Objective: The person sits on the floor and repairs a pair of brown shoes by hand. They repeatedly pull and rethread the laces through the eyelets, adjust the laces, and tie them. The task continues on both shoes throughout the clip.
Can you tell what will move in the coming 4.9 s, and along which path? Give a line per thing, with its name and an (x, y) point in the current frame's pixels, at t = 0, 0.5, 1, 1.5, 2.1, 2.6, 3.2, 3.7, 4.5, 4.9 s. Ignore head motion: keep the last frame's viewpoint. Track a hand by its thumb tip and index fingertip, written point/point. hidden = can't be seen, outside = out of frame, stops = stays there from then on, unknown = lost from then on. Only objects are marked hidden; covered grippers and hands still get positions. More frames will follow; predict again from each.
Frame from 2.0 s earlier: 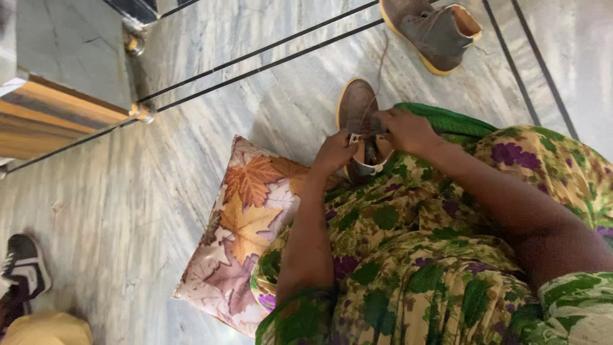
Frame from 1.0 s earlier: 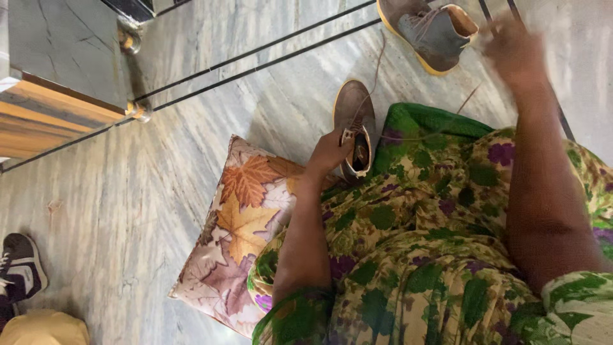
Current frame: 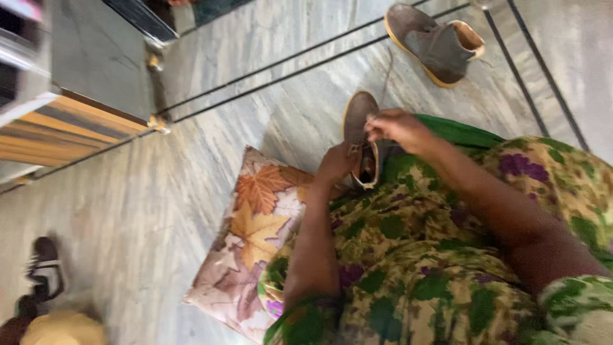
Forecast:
brown ankle shoe: (362, 140) (369, 140) (371, 160) (366, 152) stops
brown shoelace: (367, 131) (364, 125) (343, 110) (363, 142) (360, 142) (364, 140) (364, 141) (367, 142) (363, 140) (359, 143)
left hand: (356, 151)/(354, 141) (357, 153)/(355, 146) (365, 161)/(361, 164) (361, 157)/(356, 162) (361, 156)/(353, 148) (351, 141)/(357, 153) (347, 154)/(344, 158) (343, 157)/(347, 157) (340, 153)/(344, 157) (332, 138)/(336, 144)
right hand: (371, 114)/(367, 121) (380, 116)/(382, 116) (354, 111)/(355, 102) (371, 149)/(370, 146) (435, 51)/(437, 33) (380, 151)/(374, 144) (391, 148)/(389, 146) (391, 151)/(388, 150) (378, 138)/(377, 144) (378, 139)/(378, 146)

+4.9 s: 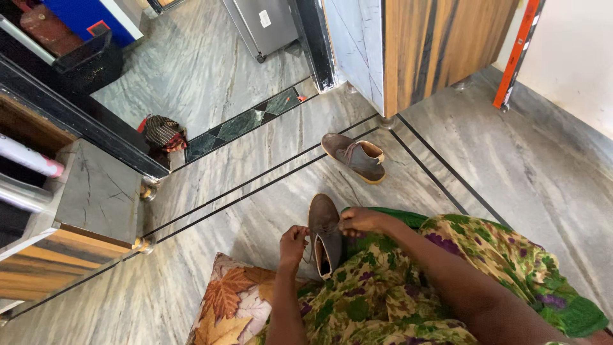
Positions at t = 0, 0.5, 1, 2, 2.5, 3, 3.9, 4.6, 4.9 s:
brown ankle shoe: (325, 234) (328, 231) (328, 229) (332, 229) stops
brown shoelace: (327, 229) (333, 227) (341, 212) (288, 192) (337, 217) (336, 214) (327, 214) (328, 227) (335, 216)
left hand: (303, 227)/(307, 232) (324, 242)/(322, 240) (332, 242)/(332, 228) (330, 237)/(326, 239) (330, 232)/(327, 242) (328, 232)/(325, 240) (327, 233)/(324, 238) (327, 232)/(329, 236) (330, 237)/(331, 238)
right hand: (341, 224)/(343, 230) (347, 234)/(349, 229) (367, 193)/(365, 191) (217, 131)/(214, 109) (296, 219)/(296, 221) (337, 166)/(335, 169) (302, 144)/(299, 141) (332, 229)/(337, 229) (346, 178)/(348, 178)

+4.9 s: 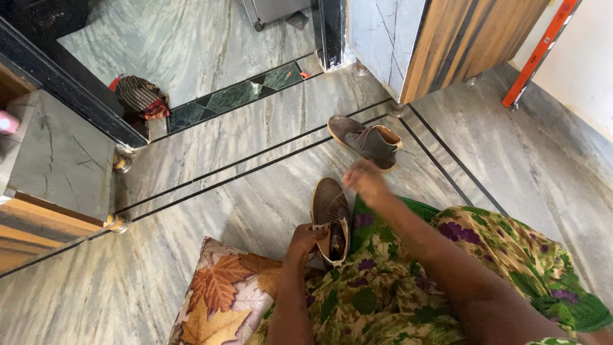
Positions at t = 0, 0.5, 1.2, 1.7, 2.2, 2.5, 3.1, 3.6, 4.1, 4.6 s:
brown shoelace: (335, 210) (324, 225) (325, 225) (326, 222) (327, 217) (325, 218) (323, 222) (308, 236) (304, 192) (291, 214)
left hand: (326, 232)/(325, 233) (324, 231)/(324, 228) (325, 231)/(324, 226) (322, 223)/(323, 230) (324, 229)/(327, 228) (324, 228)/(327, 229) (326, 227)/(328, 231) (300, 205)/(305, 208) (306, 223)/(307, 228) (261, 209)/(260, 209)
right hand: (350, 171)/(352, 171) (327, 222)/(326, 222) (333, 224)/(338, 225) (337, 224)/(338, 227) (337, 223)/(335, 214) (336, 225)/(334, 214) (332, 223)/(331, 218) (307, 202)/(309, 206) (280, 128)/(272, 132) (316, 214)/(321, 201)

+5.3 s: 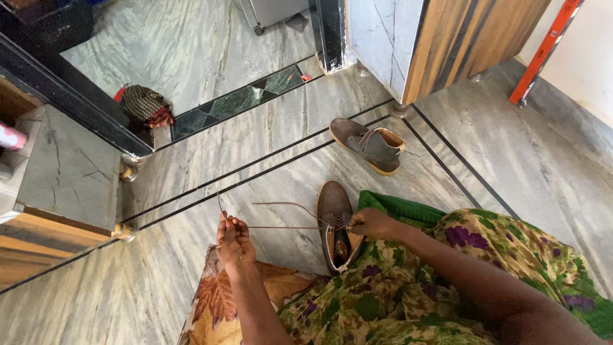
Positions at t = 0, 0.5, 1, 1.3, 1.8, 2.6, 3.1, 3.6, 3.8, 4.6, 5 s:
brown ankle shoe: (337, 226) (337, 227) (329, 226) (326, 226) (326, 226) (324, 224) (327, 223) (335, 209) (335, 211) (323, 230) (310, 234)
brown shoelace: (287, 227) (313, 217) (302, 206) (299, 206) (298, 207) (328, 220) (331, 221) (342, 175) (345, 184) (304, 211) (278, 214)
left hand: (227, 223)/(224, 216) (299, 192)/(307, 191) (332, 229)/(330, 232) (334, 229)/(333, 229) (335, 231)/(332, 228) (332, 228)/(332, 227) (322, 212)/(319, 208) (322, 224)/(321, 224) (332, 216)/(330, 207) (313, 208)/(311, 204) (311, 212)/(302, 207)
right hand: (350, 230)/(354, 231) (349, 232)/(348, 232) (346, 229)/(343, 229) (345, 228)/(341, 228) (345, 228)/(341, 229) (345, 229)/(342, 230) (355, 190)/(355, 195) (347, 116)/(346, 115) (340, 139)/(339, 138) (335, 225)/(338, 224) (325, 246)/(328, 235)

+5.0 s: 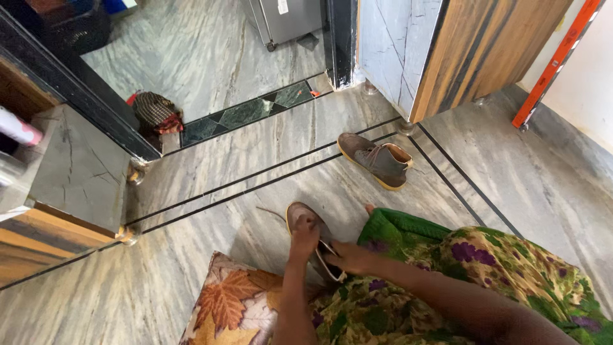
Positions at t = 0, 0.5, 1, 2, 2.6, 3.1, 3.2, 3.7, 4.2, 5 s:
brown ankle shoe: (317, 241) (315, 239) (325, 236) stops
brown shoelace: (285, 219) (321, 186) (323, 208) (321, 214) (321, 231) (354, 227) (354, 227) (349, 223) (321, 235) (319, 232)
left hand: (318, 219)/(310, 214) (324, 260)/(316, 250) (326, 249)/(321, 237) (328, 242)/(325, 250) (322, 246)/(323, 246) (325, 242)/(322, 247) (325, 242)/(321, 249) (321, 245)/(319, 243) (323, 245)/(319, 250) (323, 242)/(318, 249)
right hand: (331, 253)/(334, 243) (304, 143)/(301, 144) (286, 115)/(284, 117) (288, 157)/(284, 154) (328, 226)/(330, 226) (363, 149)/(360, 146) (352, 164)/(349, 161) (426, 136)/(431, 133) (326, 224)/(326, 225) (336, 237)/(343, 236)

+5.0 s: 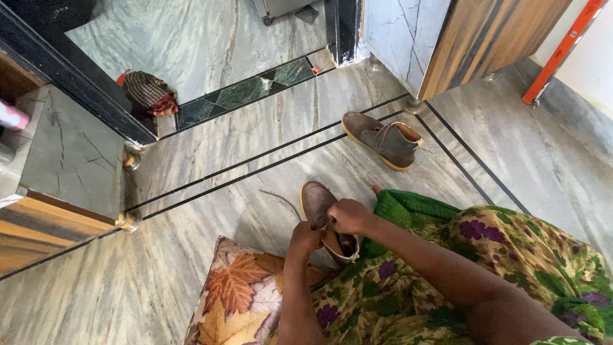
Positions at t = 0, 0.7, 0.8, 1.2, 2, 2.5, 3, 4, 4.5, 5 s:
brown shoelace: (321, 220) (321, 219) (321, 218) (321, 220) (293, 222) (297, 224) (282, 217) (325, 209) stops
left hand: (325, 231)/(320, 237) (324, 220)/(327, 227) (326, 223)/(329, 226) (327, 229)/(330, 227) (258, 218)/(260, 219) (243, 221)/(239, 219) (239, 198)/(249, 198) (334, 222)/(335, 223) (337, 226)/(336, 224) (332, 226)/(331, 225)
right hand: (338, 225)/(345, 224) (332, 224)/(333, 223) (333, 222)/(332, 221) (333, 225)/(331, 221) (311, 214)/(313, 213) (303, 201)/(302, 200) (295, 222)/(291, 221) (352, 224)/(351, 227) (349, 223)/(347, 226) (350, 219)/(345, 224)

